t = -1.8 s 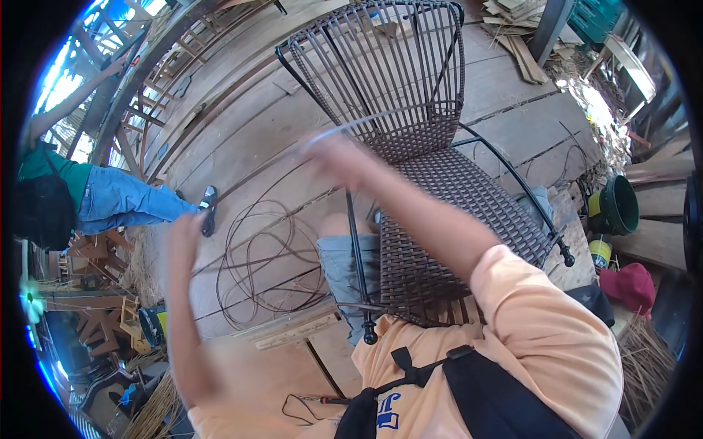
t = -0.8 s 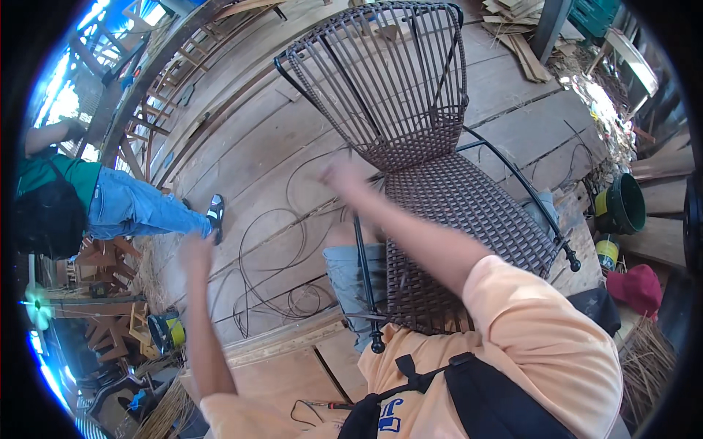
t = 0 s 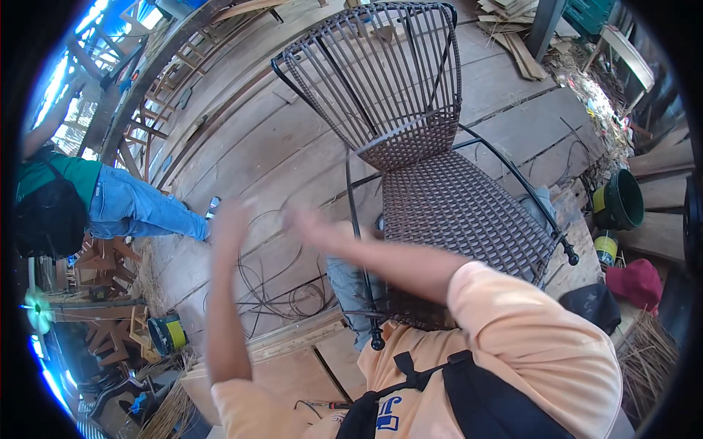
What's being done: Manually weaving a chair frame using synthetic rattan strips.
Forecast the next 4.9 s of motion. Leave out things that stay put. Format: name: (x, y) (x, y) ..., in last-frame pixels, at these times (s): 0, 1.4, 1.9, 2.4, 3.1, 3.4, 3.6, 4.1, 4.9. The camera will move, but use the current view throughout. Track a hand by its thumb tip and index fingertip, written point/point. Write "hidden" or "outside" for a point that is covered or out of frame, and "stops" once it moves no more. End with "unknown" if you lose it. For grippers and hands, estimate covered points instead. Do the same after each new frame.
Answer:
long brown synthetic rattan strip: (269, 212) (406, 194) (286, 197) (304, 186) (314, 198) (309, 203) (311, 169) (356, 171) (453, 109)
left hand: (241, 228)/(240, 221) (144, 308)/(139, 303) (245, 233)/(241, 234) (256, 221)/(245, 211) (165, 306)/(160, 309) (294, 215)/(292, 218) (205, 272)/(203, 278) (219, 299)/(216, 307) (444, 111)/(442, 104)
right hand: (289, 226)/(286, 230) (388, 116)/(380, 118) (284, 259)/(278, 254) (294, 197)/(289, 206) (340, 153)/(333, 158) (265, 321)/(261, 308) (313, 186)/(306, 188) (517, 12)/(502, 8) (476, 112)/(464, 106)

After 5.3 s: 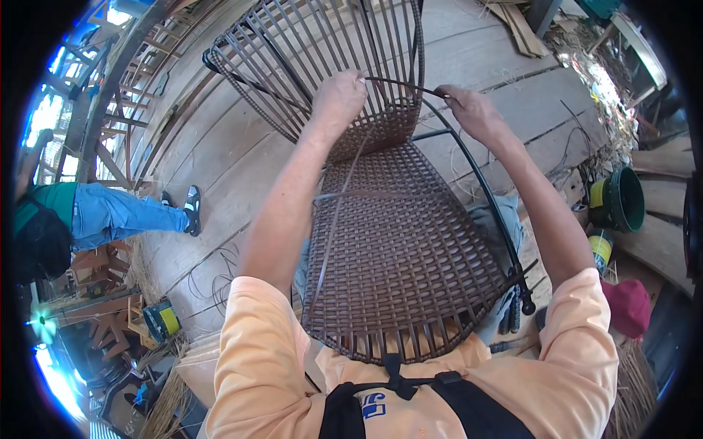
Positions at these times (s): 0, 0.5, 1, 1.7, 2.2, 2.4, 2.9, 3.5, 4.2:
long brown synthetic rattan strip: (398, 83) (423, 78) (409, 89) (437, 82) (421, 80) (414, 80) (388, 76) (368, 77) (345, 77)
left hand: (358, 77)/(359, 76) (385, 77)/(372, 66) (363, 83)/(358, 82) (375, 89)/(363, 93) (358, 97)/(346, 91) (356, 102)/(346, 99) (325, 102)/(314, 101) (308, 106)/(302, 106) (283, 103)/(277, 103)
right hand: (444, 101)/(437, 95) (466, 100)/(456, 92) (456, 97)/(450, 94) (516, 103)/(508, 101) (505, 98)/(499, 94) (499, 94)/(492, 91) (476, 79)/(469, 76) (455, 68)/(449, 66) (433, 59)/(431, 57)

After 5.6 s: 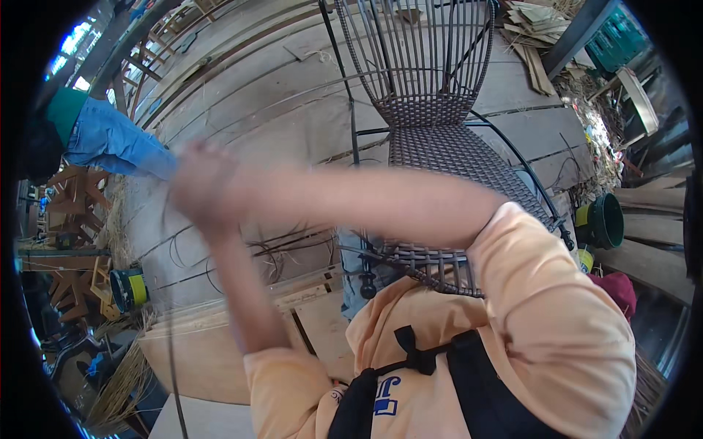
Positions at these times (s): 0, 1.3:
left hand: (190, 144)/(205, 139) (329, 59)/(347, 59)
right hand: (197, 225)/(184, 211) (129, 354)/(120, 339)

